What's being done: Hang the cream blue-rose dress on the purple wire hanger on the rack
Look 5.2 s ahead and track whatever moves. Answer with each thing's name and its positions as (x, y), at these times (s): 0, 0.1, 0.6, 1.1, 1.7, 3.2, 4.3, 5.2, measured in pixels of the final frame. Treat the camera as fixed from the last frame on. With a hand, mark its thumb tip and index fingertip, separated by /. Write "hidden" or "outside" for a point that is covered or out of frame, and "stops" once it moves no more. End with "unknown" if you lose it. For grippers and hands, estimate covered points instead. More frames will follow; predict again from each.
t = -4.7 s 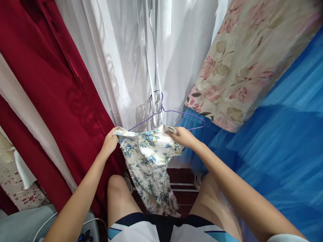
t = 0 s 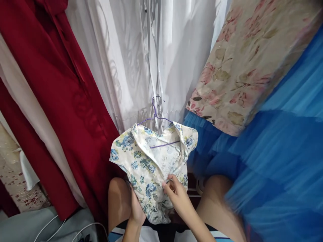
cream blue-rose dress: (153, 169) (152, 169) (156, 170) (160, 167) (159, 165) (157, 154) (172, 193) (205, 177)
left hand: (138, 182)/(147, 177) (143, 185)/(147, 178) (155, 199)/(147, 189) (162, 202)/(158, 190) (168, 199)/(170, 203) (119, 126)/(121, 127) (173, 160)/(173, 150) (168, 182)/(157, 186)
right hand: (164, 183)/(165, 183) (161, 187)/(163, 189) (167, 198)/(167, 198) (171, 196)/(168, 188) (172, 168)/(179, 166) (165, 151)/(172, 148) (179, 170)/(171, 173) (221, 147)/(219, 142)

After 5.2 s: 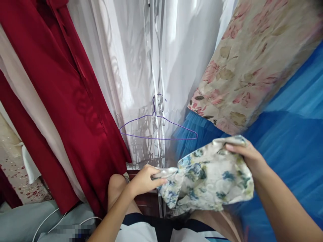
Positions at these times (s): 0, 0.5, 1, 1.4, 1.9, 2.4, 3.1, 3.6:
cream blue-rose dress: (204, 178) (163, 167) (168, 170) (170, 173) (166, 166) (164, 163) (160, 159) (163, 163)
purple wire hanger: (157, 126) (149, 126) (155, 126) (155, 126) (154, 124) (150, 123) (154, 120) (155, 120)
left hand: (167, 181)/(156, 184) (134, 154)/(132, 163) (136, 167)/(127, 174) (139, 169)/(133, 176) (132, 156)/(131, 160) (129, 156)/(129, 160) (125, 117)/(129, 118) (133, 125)/(133, 123)
right hand: (222, 148)/(220, 143) (179, 126)/(176, 128) (192, 132)/(190, 133) (196, 136)/(196, 136) (181, 127)/(177, 125) (171, 125)/(171, 129) (173, 126)/(168, 131) (201, 134)/(187, 137)

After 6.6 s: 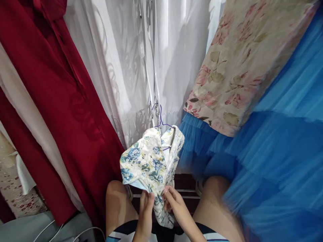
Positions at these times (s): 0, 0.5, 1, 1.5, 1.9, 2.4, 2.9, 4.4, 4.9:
cream blue-rose dress: (153, 167) (153, 170) (159, 168) (154, 166) (153, 163) (160, 170) (159, 171) (180, 155) (182, 185)
purple wire hanger: (161, 130) (161, 130) (161, 130) (161, 130) (161, 130) (161, 130) (161, 130) (164, 132) (152, 135)
left hand: (150, 191)/(151, 183) (143, 188)/(137, 182) (165, 196)/(169, 195) (163, 197)/(165, 202) (152, 185)/(153, 186) (161, 139)/(162, 141) (158, 139)/(159, 140) (148, 166)/(150, 165) (178, 164)/(182, 168)
right hand: (164, 188)/(164, 196) (168, 188)/(174, 200) (166, 197)/(169, 204) (171, 162)/(174, 168) (165, 128)/(165, 132) (164, 142)/(166, 147) (160, 146)/(161, 152) unknown

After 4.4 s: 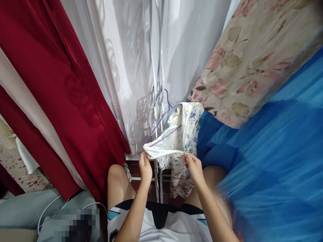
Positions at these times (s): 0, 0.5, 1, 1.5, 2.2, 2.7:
cream blue-rose dress: (181, 145) (181, 172) (184, 182) (152, 158) (143, 157) (151, 161)
purple wire hanger: (167, 121) (154, 123) (154, 123) (159, 121) (156, 126) (161, 123)
left hand: (148, 154)/(150, 152) (178, 153)/(183, 157) (169, 185)/(165, 188) (117, 138)/(122, 136) (114, 123)/(117, 118) (134, 124)/(133, 126)

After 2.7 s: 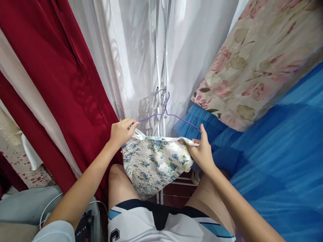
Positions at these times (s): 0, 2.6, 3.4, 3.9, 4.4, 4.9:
cream blue-rose dress: (154, 161) (158, 166) (152, 152) (158, 148) (158, 153) (157, 148)
purple wire hanger: (165, 124) (159, 117) stops
right hand: (187, 142)/(200, 126) (189, 197)/(173, 190) (159, 164)/(161, 170) (162, 154)/(164, 162) (158, 125)/(160, 130) (158, 126)/(160, 131)

